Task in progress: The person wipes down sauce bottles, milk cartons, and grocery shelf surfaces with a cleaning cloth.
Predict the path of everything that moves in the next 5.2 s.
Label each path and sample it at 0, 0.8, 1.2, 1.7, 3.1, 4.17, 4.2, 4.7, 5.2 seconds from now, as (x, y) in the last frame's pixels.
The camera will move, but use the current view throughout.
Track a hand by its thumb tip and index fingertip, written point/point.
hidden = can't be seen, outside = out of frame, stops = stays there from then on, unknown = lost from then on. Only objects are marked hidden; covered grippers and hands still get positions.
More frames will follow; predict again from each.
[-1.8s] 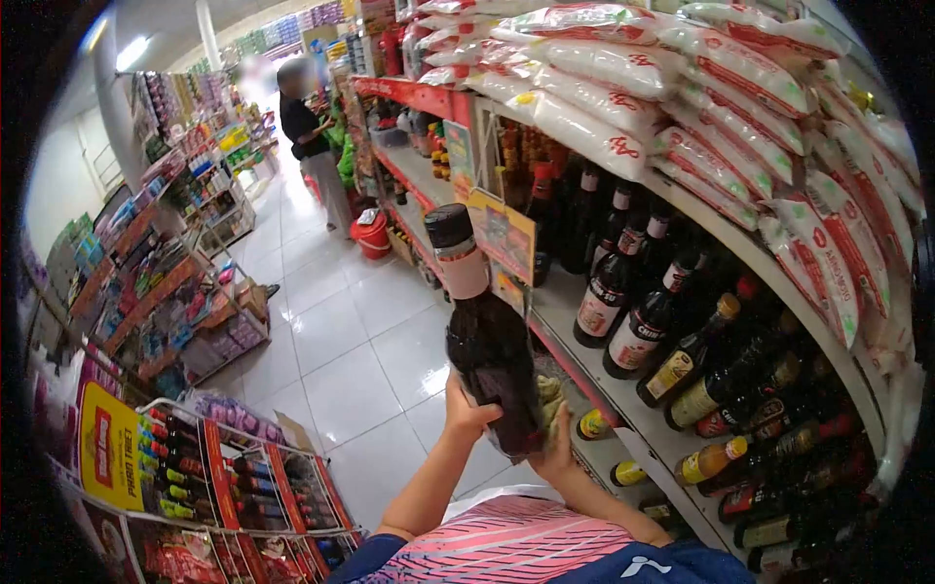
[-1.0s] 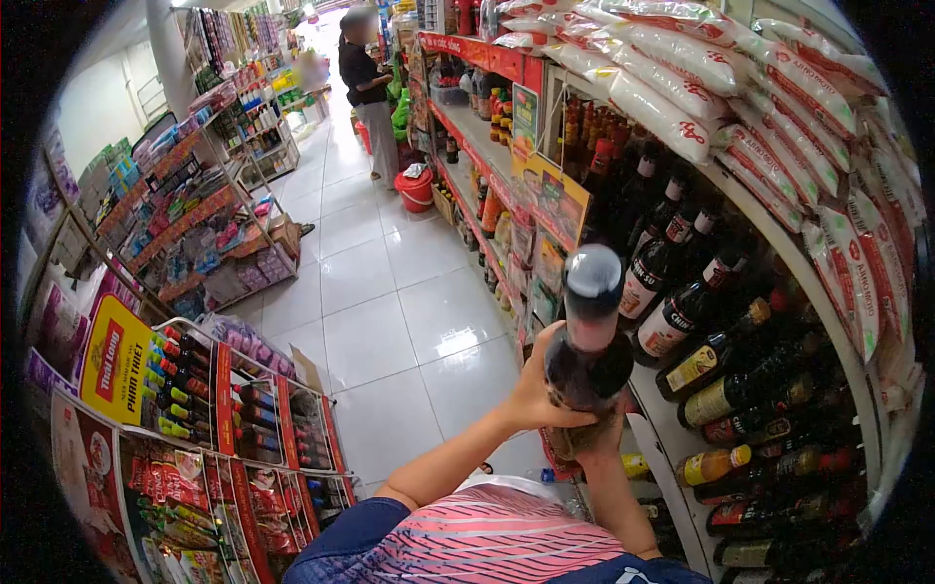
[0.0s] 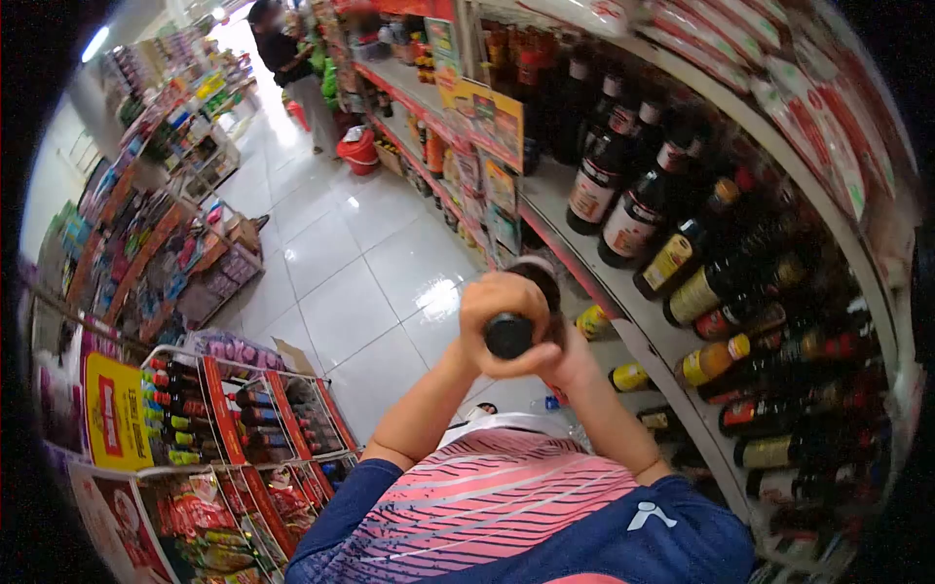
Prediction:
dark sauce bottle with black cap and pink label: (523, 299) (536, 154) (549, 138) (557, 139) stops
olive-green cleaning cloth: (578, 383) (632, 416) (635, 430) (623, 430) (519, 325) (514, 446) (512, 448) (552, 436) (571, 392)
small orange sauce bottle with yellow cap: (710, 361) (710, 361) (710, 361) (710, 361) (710, 361) (698, 363) (698, 363) (655, 395) (631, 397)
left hand: (549, 342)/(531, 327) (548, 114)/(543, 117) (568, 91)/(560, 97) (580, 75)/(577, 81) (515, 340)/(525, 309) (517, 438)/(510, 429) (517, 439)/(508, 430) (543, 392)/(534, 397) (578, 357)/(578, 363)
right hand: (552, 295)/(526, 287) (661, 401)/(653, 398) (666, 424)/(660, 418) (655, 422)/(649, 414) (549, 350)/(563, 328) (707, 355)/(727, 336) (705, 357)/(724, 338) (674, 396)/(689, 381) (665, 407)/(682, 383)

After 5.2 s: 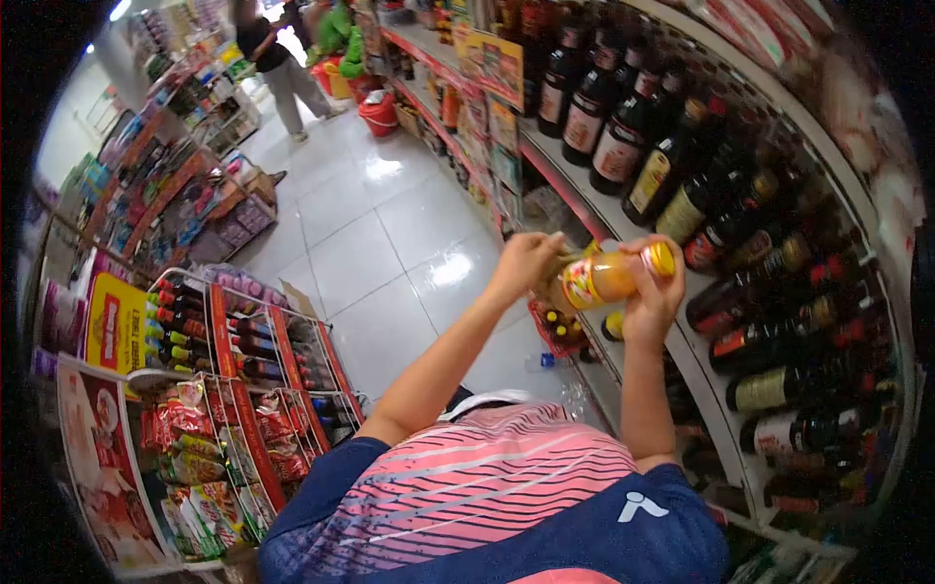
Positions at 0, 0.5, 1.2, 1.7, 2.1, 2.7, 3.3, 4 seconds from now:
olive-green cleaning cloth: (552, 277) (559, 294) (537, 301) (559, 357) (545, 348) (528, 342) (511, 308) (524, 251)
small orange sauce bottle with yellow cap: (609, 276) (635, 285) (576, 324) (592, 312) (547, 288) (499, 282) (514, 238) (535, 294)
left hand: (558, 237)/(559, 251) (568, 291)/(566, 256) (548, 252)/(558, 264) (538, 331)/(573, 290) (520, 344)/(550, 297) (483, 337)/(516, 293) (503, 283)/(517, 260) (512, 226)/(516, 215)
right hand: (636, 259)/(652, 241) (683, 273)/(688, 259) (576, 361)/(589, 345) (639, 303)/(629, 272) (654, 396)/(662, 402) (696, 518)/outside (520, 294)/(549, 236) (566, 332)/(542, 303)

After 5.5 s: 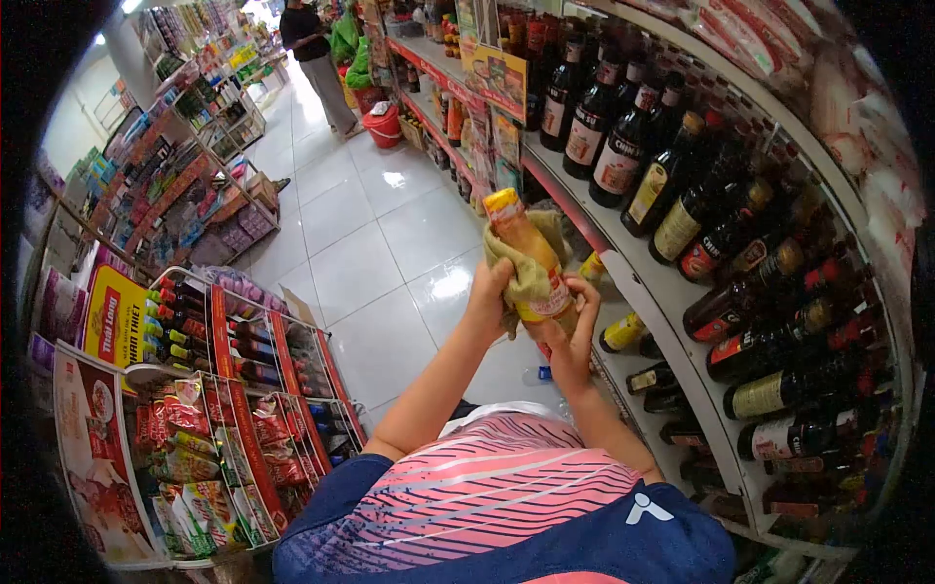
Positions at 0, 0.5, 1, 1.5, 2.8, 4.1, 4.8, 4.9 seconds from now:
olive-green cleaning cloth: (526, 270) (525, 273) (534, 293) (552, 308) (555, 270) (509, 240) (560, 206) (563, 236)
small orange sauce bottle with yellow cap: (527, 266) (517, 263) (531, 250) (590, 274) (565, 248) (565, 263) (578, 262) (582, 247)
left hand: (500, 259)/(523, 235) (516, 258)/(519, 222) (522, 278)/(530, 243) (562, 319)/(554, 265) (542, 279)/(540, 224) (502, 210)/(511, 212) (562, 209)/(546, 190) (567, 243)/(556, 213)
right hand: (549, 319)/(573, 279) (565, 306)/(519, 300) (582, 299)/(526, 334) (609, 227)/(599, 232) (582, 304)/(552, 296) (575, 298)/(606, 266) (560, 313)/(560, 297) (565, 316)/(561, 297)

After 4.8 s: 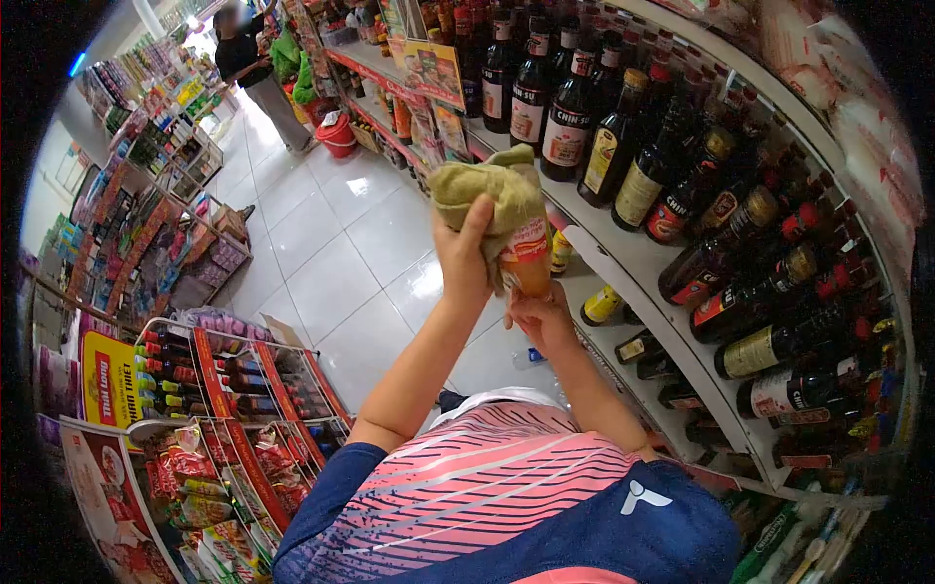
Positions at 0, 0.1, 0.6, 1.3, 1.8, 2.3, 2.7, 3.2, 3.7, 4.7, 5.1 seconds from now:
olive-green cleaning cloth: (489, 197) (501, 227) (532, 259) (547, 290) (503, 265) (462, 237) (482, 239) (527, 255) (563, 279) (473, 244) (526, 331)
small orange sauce bottle with yellow cap: (523, 251) (526, 234) (543, 239) (543, 237) (506, 232) (468, 216) (475, 215) (519, 222) (573, 216) (537, 234) (573, 263)
left hand: (489, 201)/(474, 181) (502, 235)/(492, 203) (529, 276)/(531, 197) (564, 305)/(523, 206) (506, 250)/(486, 187) (453, 213)/(438, 179) (463, 212)/(453, 178) (528, 241)/(505, 184) (561, 289)/(555, 210) (481, 236)/(479, 175) (535, 319)/(546, 273)
right hand: (516, 306)/(515, 288) (521, 308)/(515, 288) (544, 326)/(518, 324) (518, 304)/(523, 278) (521, 328)/(515, 310) outside outside (509, 293)/(525, 271) (543, 281)/(519, 284) (560, 289)/(568, 254) (610, 243)/(579, 217)

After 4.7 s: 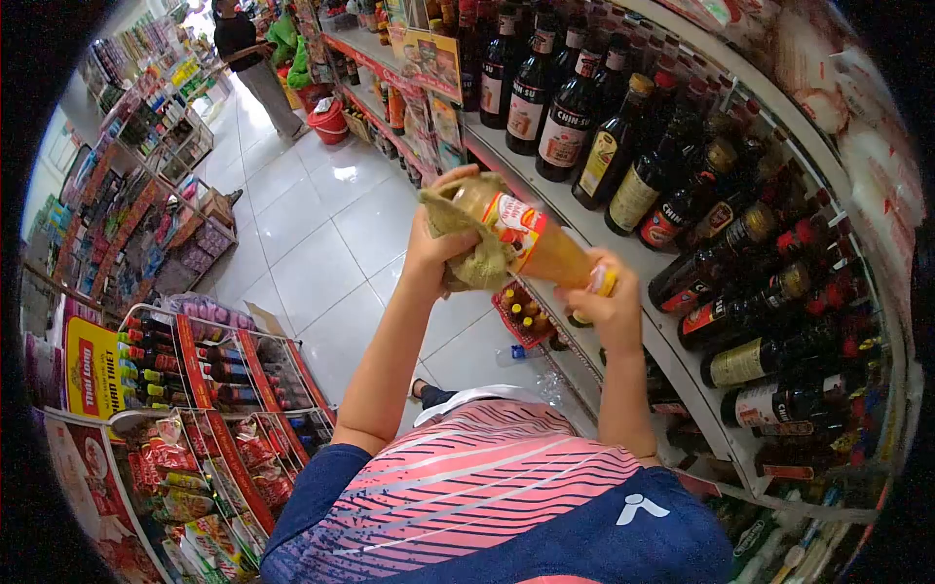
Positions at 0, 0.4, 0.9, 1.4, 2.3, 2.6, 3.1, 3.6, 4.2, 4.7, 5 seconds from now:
olive-green cleaning cloth: (467, 245) (517, 335) (517, 244) (516, 270) (491, 266) (554, 322) (625, 466) (789, 277) (736, 205) (755, 240) (743, 220)
small orange sauce bottle with yellow cap: (533, 238) (568, 269) (563, 309) (607, 281) (651, 232) stops
brown sauce bottle with gold cap and red label: (707, 263) (707, 263) (707, 263) (707, 263) (707, 263) (707, 263) (711, 265) (704, 274) (700, 278) (706, 280) (695, 280)
left hand: (477, 238)/(477, 174) (528, 325)/(539, 276) (529, 259)/(532, 234) (513, 274)/(518, 251) (491, 258)/(492, 250) (561, 308)/(567, 308) (737, 254)/(741, 219) (727, 279)/(734, 249) (721, 286)/(729, 260) (718, 296)/(729, 270) (716, 286)/(725, 253)
right hand: (555, 295)/(565, 260) (610, 252)/(578, 223) (575, 287)/(563, 268) (609, 267)/(616, 248) (586, 261)/(615, 254) (537, 331)/(576, 319) (624, 486)/(651, 470) (794, 309)/(807, 287) (731, 214)/(744, 196) (766, 242)/(774, 235) (728, 234)/(758, 212)

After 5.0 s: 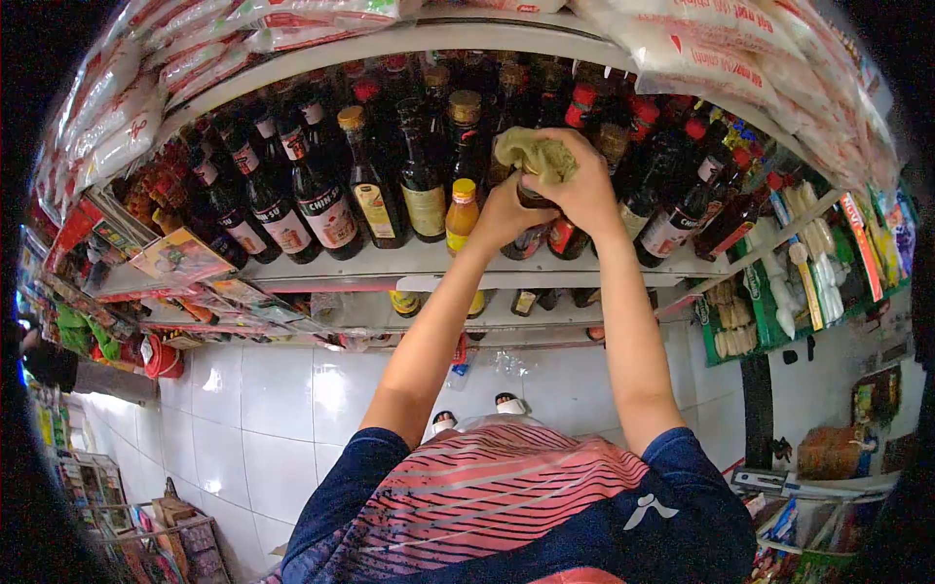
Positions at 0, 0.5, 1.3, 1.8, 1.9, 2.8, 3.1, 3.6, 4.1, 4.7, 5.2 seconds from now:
olive-green cleaning cloth: (533, 155) (545, 158) (456, 219) (380, 316) (367, 318) (289, 455) (266, 430) (274, 260) (405, 315) (406, 346) (408, 376)
brown sauce bottle with gold cap and red label: (530, 215) (528, 215) (464, 321) (402, 336) (398, 346) (354, 399) (338, 363) (316, 293) (301, 314) (349, 344) (352, 408)
left hand: (554, 214)/(536, 179) (544, 248)/(515, 186) (486, 319)/(451, 267) (406, 396)/(346, 352) (401, 410)/(340, 370) (381, 470)/(360, 380) (377, 430)/(346, 345) (362, 314)/(282, 310) (361, 354)/(272, 342) (380, 423)/(268, 372) (301, 444)/(263, 407)
right hand: (531, 178)/(540, 135) (532, 164)/(548, 145) (451, 299)/(447, 261) (372, 348)/(393, 297) (361, 352)/(383, 327) (302, 375)/(229, 408) (309, 390)/(224, 369) (246, 314)/(242, 249) (380, 343)/(366, 309) (404, 331)/(368, 345) (395, 413)/(361, 358)

